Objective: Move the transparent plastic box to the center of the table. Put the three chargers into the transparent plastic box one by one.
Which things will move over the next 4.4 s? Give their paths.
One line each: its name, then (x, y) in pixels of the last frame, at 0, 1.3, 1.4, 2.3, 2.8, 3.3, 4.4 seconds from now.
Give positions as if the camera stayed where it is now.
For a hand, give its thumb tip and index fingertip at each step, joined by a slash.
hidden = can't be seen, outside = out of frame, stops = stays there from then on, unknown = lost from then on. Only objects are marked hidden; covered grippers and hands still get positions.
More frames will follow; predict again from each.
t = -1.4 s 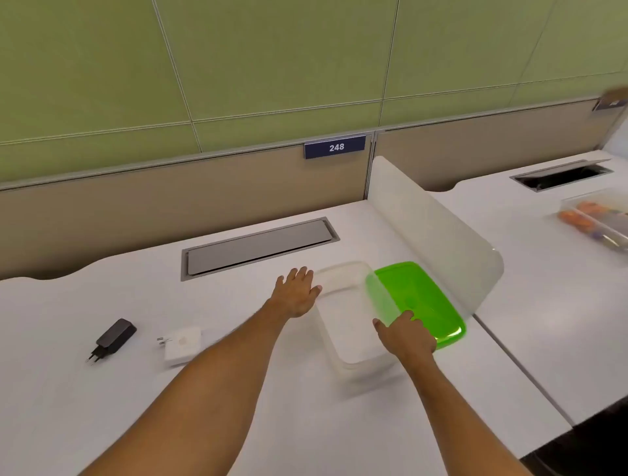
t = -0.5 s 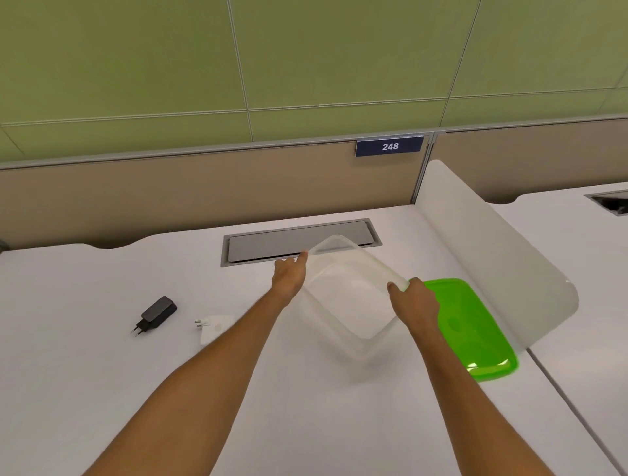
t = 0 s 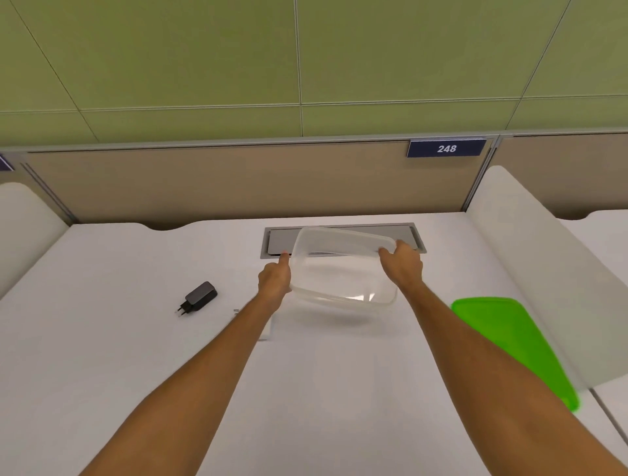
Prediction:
transparent plastic box: (342, 271) (326, 286) (324, 286) (332, 284) stops
black charger: (204, 410) (204, 410) (204, 410) (204, 410) (212, 394) (223, 372) (331, 280)
left hand: (282, 252)/(289, 271) (271, 272)/(278, 293) (268, 274)/(276, 296) (247, 345)/(237, 327) (231, 399)/(215, 362) (232, 380)/(225, 367) (317, 287)/(319, 284)
right hand: (383, 249)/(391, 253) (359, 253)/(372, 249) (352, 252)/(367, 243) (300, 369)/(311, 341) (302, 375)/(311, 343) (302, 376)/(312, 345) (301, 373)/(318, 341)

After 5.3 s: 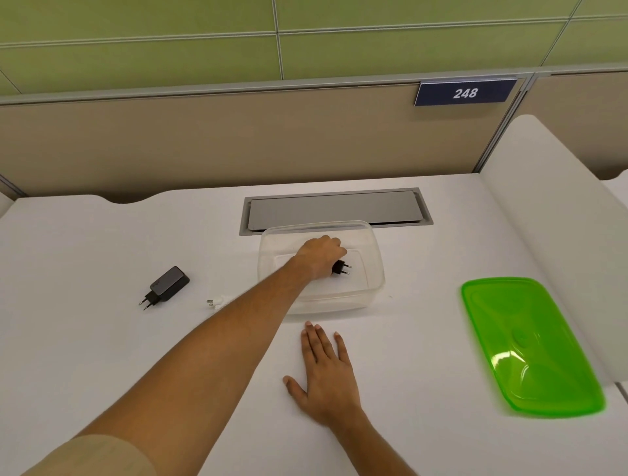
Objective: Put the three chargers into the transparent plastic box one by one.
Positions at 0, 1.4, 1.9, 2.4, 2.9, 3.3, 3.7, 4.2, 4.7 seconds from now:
black charger: (338, 267) (317, 265) stops
black charger: (167, 286) (175, 278) (177, 261) (264, 226) (300, 281) (302, 284) (293, 284) stops
white square charger: (218, 303) (218, 303) (218, 303) (218, 303) (218, 303) (218, 303) (218, 303) (230, 320) (232, 320)
left hand: (327, 265)/(336, 254) (171, 292)/(166, 276) (178, 271)/(172, 264) (262, 236)/(269, 216) (288, 277)/(299, 273) (293, 281)/(306, 271) (272, 256)/(277, 234) (241, 321)/(233, 286) (235, 334)/(239, 288)

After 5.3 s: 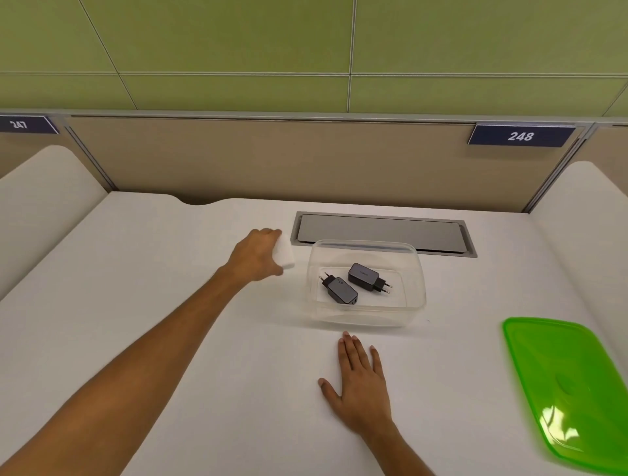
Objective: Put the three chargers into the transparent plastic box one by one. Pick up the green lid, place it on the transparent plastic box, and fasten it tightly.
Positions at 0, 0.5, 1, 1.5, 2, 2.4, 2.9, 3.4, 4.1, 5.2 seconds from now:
green plastic lid: (570, 389) (570, 389) (570, 389) (570, 389) (570, 389) (570, 389) (570, 389) (570, 389) (582, 384) (416, 248)
white square charger: (283, 252) (374, 264) (389, 293) (388, 297) (383, 297) stops
left hand: (283, 272)/(277, 232) (369, 286)/(369, 257) (385, 313)/(382, 290) (383, 316)/(380, 295) (400, 284)/(399, 263) (397, 300)/(401, 279) (422, 328)/(430, 312) (483, 375)/(492, 363) (495, 372)/(501, 354) (361, 234)/(359, 221)
right hand: (323, 380)/(343, 346) (322, 379)/(344, 346) (322, 377)/(344, 346) (322, 376)/(343, 346) (323, 376)/(344, 346) (323, 379)/(344, 351) (374, 381)/(381, 355) (524, 448)/(533, 428) (575, 436)/(576, 434) (522, 215)/(513, 223)

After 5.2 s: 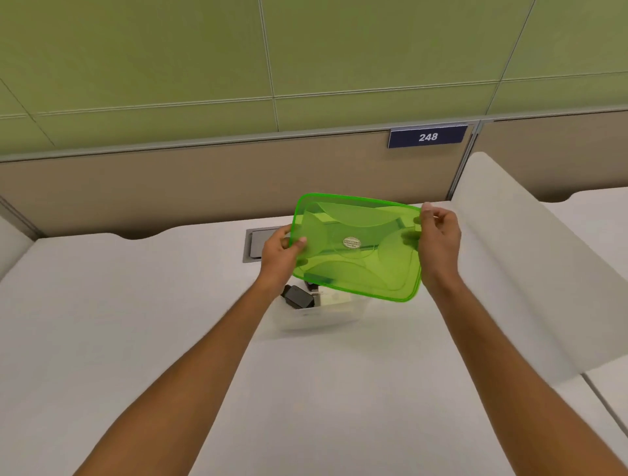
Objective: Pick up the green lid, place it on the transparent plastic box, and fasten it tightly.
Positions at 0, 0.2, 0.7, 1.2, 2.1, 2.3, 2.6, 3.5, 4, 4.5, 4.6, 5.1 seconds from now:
green plastic lid: (355, 245) (325, 243) (316, 274) (317, 277) stops
left hand: (303, 241)/(300, 229) (273, 247)/(272, 243) (269, 276)/(271, 283) (274, 270)/(263, 272) (266, 254)/(267, 255) (266, 253)/(266, 253) (264, 257)/(263, 275) (264, 278)/(263, 302) (271, 294)/(266, 320) (270, 304)/(268, 319) stops
right hand: (426, 203)/(422, 211) (376, 234)/(381, 226) (360, 272)/(366, 260) (357, 257)/(369, 254) (354, 241)/(353, 256) (355, 240)/(354, 257) (362, 245)/(373, 264) (364, 267)/(374, 288) (359, 281)/(367, 312) (356, 289)/(364, 313) stops

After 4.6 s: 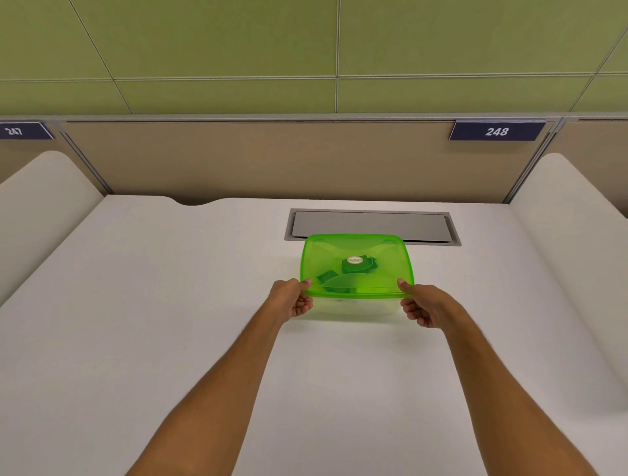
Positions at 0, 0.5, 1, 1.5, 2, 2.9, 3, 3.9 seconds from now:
left hand: (310, 284)/(307, 295) (312, 283)/(306, 298) (327, 278)/(312, 244) (351, 288)/(326, 248) (357, 276)/(328, 244) (364, 271)/(343, 240) stops
right hand: (397, 281)/(403, 306) (399, 281)/(400, 306) (405, 275)/(403, 303) (403, 280)/(403, 302) (404, 237)/(402, 252) (392, 224)/(389, 237) (392, 224)/(389, 237) (389, 227)/(398, 235)

